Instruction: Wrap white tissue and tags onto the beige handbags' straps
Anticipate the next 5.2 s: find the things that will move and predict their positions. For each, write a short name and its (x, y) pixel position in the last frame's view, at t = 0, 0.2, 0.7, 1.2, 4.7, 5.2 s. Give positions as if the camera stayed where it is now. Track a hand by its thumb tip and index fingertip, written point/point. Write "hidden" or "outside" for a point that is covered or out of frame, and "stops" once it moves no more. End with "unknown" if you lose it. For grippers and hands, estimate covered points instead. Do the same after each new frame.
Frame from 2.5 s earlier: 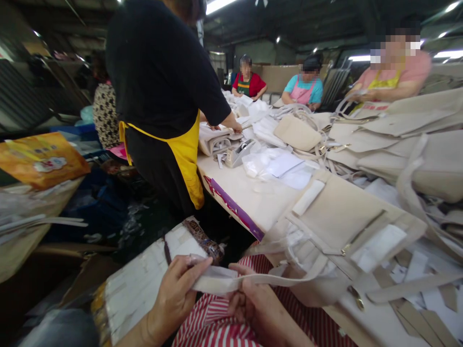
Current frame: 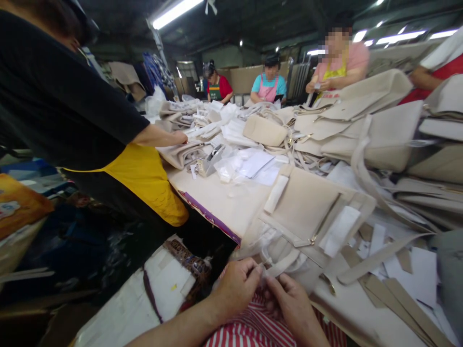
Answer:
clear plastic strap sleeve: (262, 275) (276, 263) (278, 262) (280, 268) hidden hidden
left hand: (261, 268)/(261, 283) (273, 263)/(271, 278) (277, 257)/(276, 267) (285, 265)/(281, 276) unknown
right hand: (268, 274)/(269, 292) (294, 278)/(290, 283) (295, 274)/(291, 265) (295, 266)/(290, 274) unknown

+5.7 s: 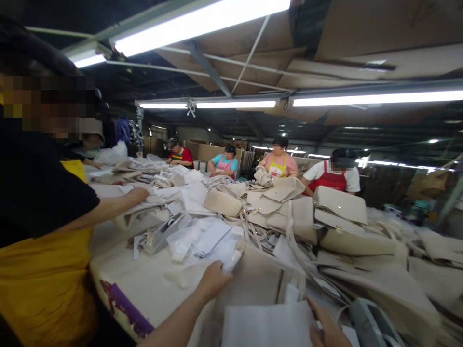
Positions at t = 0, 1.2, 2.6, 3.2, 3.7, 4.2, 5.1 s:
beige handbag: (259, 280) (259, 316) stops
long beige shoulder strap: hidden hidden hidden outside outside outside (165, 332)
large white tissue sheet: hidden (266, 308) (254, 303) (260, 319) (257, 315) stops
left hand: (229, 274)/(226, 272) (269, 322)/(268, 280) (219, 295)/(218, 279) (216, 300)/(218, 298) outside outside outside

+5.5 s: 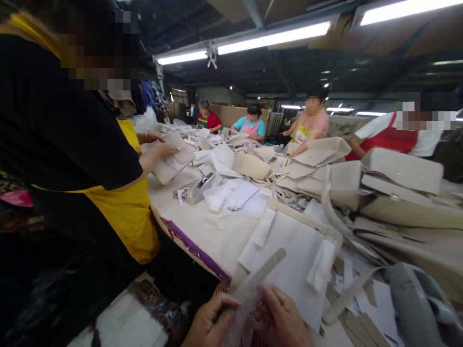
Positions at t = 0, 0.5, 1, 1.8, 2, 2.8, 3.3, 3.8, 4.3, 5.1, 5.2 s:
long beige shoulder strap: (257, 278) (250, 278) (254, 291) (266, 295) (264, 299) (257, 305) (257, 303) (261, 306) (263, 303) (255, 305) (254, 305)
clear plastic strap sleeve: (244, 304) (248, 299) (252, 295) (266, 297) (264, 301) (257, 307) (257, 305) (261, 308) (263, 305) (254, 308) (253, 308)
left hand: (233, 312)/(237, 314) (251, 282)/(251, 294) (258, 290)/(259, 307) (256, 304)/(258, 300) (258, 303)/(257, 293) (262, 305)/(253, 311) (260, 305)/(258, 315) (259, 314)/(262, 318) (259, 311)/(260, 311) (261, 313)/(262, 326) (263, 315)/(263, 329)
right hand: (263, 285)/(255, 303) (243, 302)/(238, 319) (266, 299)/(256, 279) (267, 286)/(267, 289) (262, 295)/(265, 303) (261, 313)/(253, 301) (259, 314)/(251, 295) (261, 306)/(256, 292) (262, 304)/(257, 293) (264, 318)/(251, 291) (261, 318)/(251, 300)

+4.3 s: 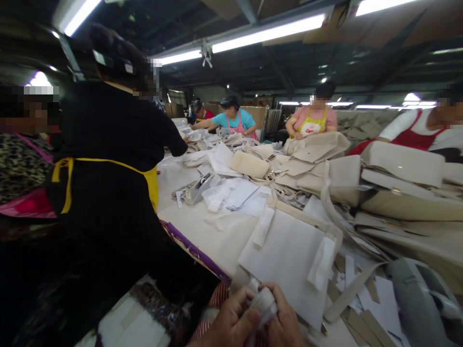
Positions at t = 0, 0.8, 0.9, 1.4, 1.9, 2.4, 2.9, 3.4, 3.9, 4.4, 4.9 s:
long beige shoulder strap: (263, 305) (255, 307) (254, 307) (258, 301) (261, 304) (262, 304) (264, 306) (264, 309) (265, 297) (271, 266) (270, 250)
clear plastic strap sleeve: (263, 307) (254, 310) (253, 310) (258, 303) (261, 306) (262, 305) (264, 307) (264, 310) (265, 298) (271, 267) (270, 251)
left hand: (258, 313)/(260, 313) (260, 316)/(262, 328) (262, 317)/(264, 331) (262, 309)/(268, 319) (260, 318)/(270, 323) (258, 320)/(265, 319) (259, 323)/(268, 321) (257, 319)/(265, 328) (260, 306)/(264, 312) (267, 276)/(268, 282) (268, 254)/(272, 258)
right hand: (262, 305)/(257, 294) (264, 320)/(251, 292) (262, 319)/(252, 302) (264, 312)/(255, 292) (263, 308)/(258, 300) (261, 302)/(261, 300) (263, 298)/(259, 298) (261, 304)/(261, 302) (262, 294)/(261, 294) (273, 267)/(269, 263) (276, 252)/(271, 247)

